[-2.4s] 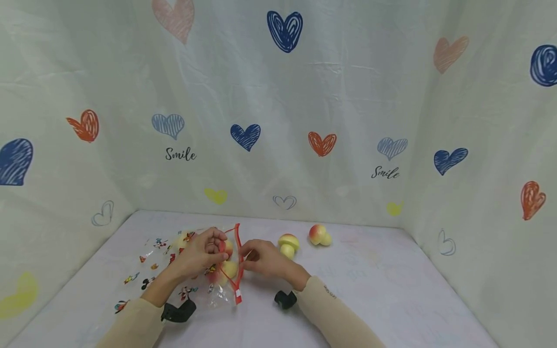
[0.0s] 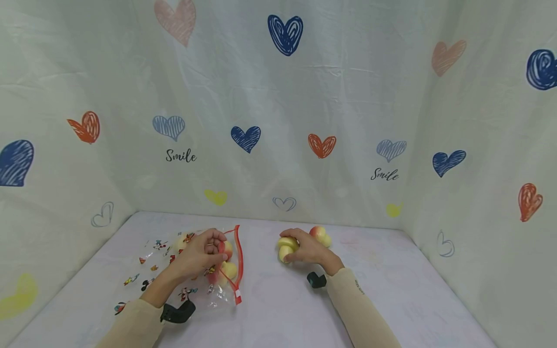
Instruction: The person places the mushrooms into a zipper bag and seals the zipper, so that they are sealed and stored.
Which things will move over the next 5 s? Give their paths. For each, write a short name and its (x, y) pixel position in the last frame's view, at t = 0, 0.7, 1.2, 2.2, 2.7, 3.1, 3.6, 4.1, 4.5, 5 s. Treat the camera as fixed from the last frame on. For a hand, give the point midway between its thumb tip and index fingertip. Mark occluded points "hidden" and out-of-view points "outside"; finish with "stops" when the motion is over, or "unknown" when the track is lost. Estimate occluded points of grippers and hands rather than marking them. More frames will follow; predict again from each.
pale yellow toy mushroom: (287, 248) (287, 249) (282, 250) (254, 259) (247, 261) (243, 265) (240, 265) (235, 268) (233, 269) (230, 272)
right hand: (280, 250) (280, 249) (275, 250) (246, 262) (238, 264) (235, 266) (234, 268) (233, 267) (235, 264) (230, 268)

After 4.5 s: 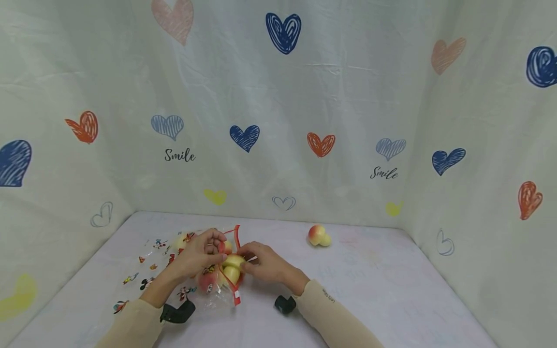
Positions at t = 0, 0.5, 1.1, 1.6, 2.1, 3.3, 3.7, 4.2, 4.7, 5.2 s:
pale yellow toy mushroom: (232, 269) (229, 272) (225, 273) (219, 275) stops
right hand: (234, 263) (229, 267) (228, 269) (225, 271) (232, 268) (279, 247) (289, 239) (298, 233) (307, 232) (311, 234)

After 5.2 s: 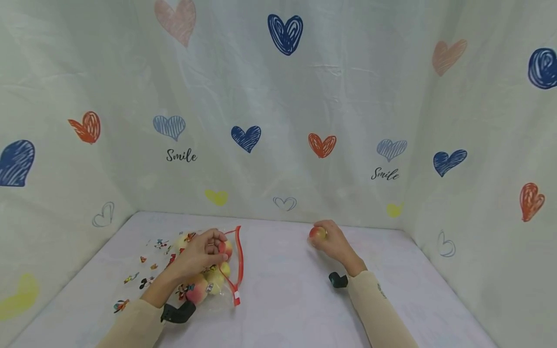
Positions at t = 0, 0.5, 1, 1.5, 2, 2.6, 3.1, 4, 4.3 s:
yellow toy mushroom with red-tinted cap: (319, 235) (319, 235) (319, 236) (319, 236) (318, 235) (311, 234) (301, 237) (288, 244) (283, 246)
right hand: (312, 234) (315, 236) (315, 237) (315, 238) (315, 237) (308, 237) (297, 239) (284, 246) (279, 249)

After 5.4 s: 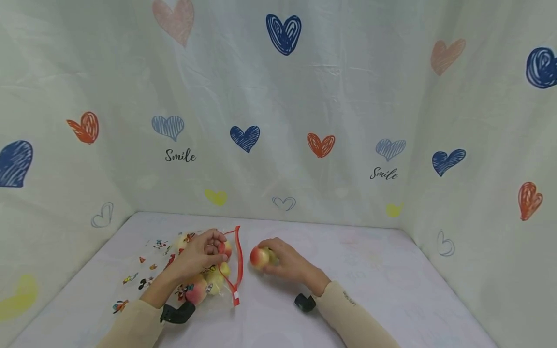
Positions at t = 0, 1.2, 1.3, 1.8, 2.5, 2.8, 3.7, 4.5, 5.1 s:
yellow toy mushroom with red-tinted cap: (262, 258) (242, 266) (243, 266) (241, 266) (239, 266) (237, 268) (233, 269) (228, 272) (220, 272)
right hand: (256, 261) (235, 269) (235, 269) (235, 268) (237, 266) (234, 268) (235, 271) (231, 274) (227, 273)

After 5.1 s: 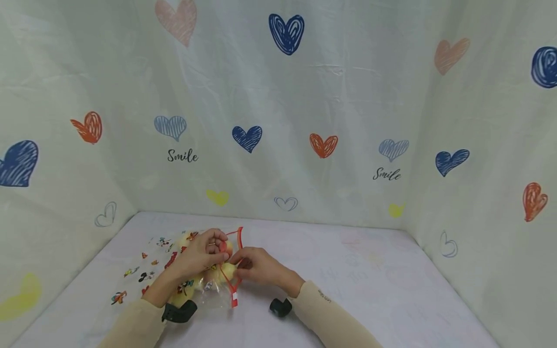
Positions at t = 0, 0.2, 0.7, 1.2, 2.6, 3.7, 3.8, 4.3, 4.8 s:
yellow toy mushroom with red-tinted cap: (222, 273) (221, 273) (220, 277) (219, 278) (208, 276) stops
right hand: (229, 273) (227, 274) (229, 277) (228, 281) (230, 274) (244, 281) (244, 282) (245, 287) (246, 291)

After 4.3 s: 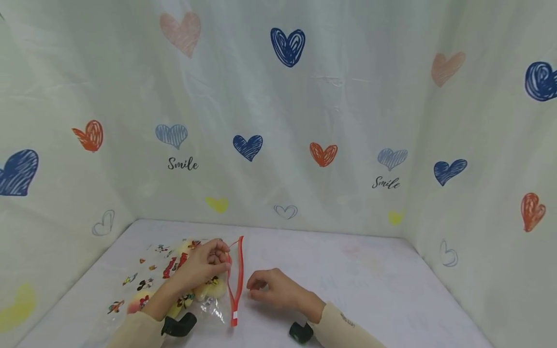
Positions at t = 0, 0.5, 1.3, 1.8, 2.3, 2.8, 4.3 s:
left hand: (225, 262) (225, 267) (218, 294) (215, 318) (220, 338) (221, 332) (223, 317)
right hand: (244, 296) (246, 299) (250, 296) (245, 299) (238, 307) (233, 313) (227, 312)

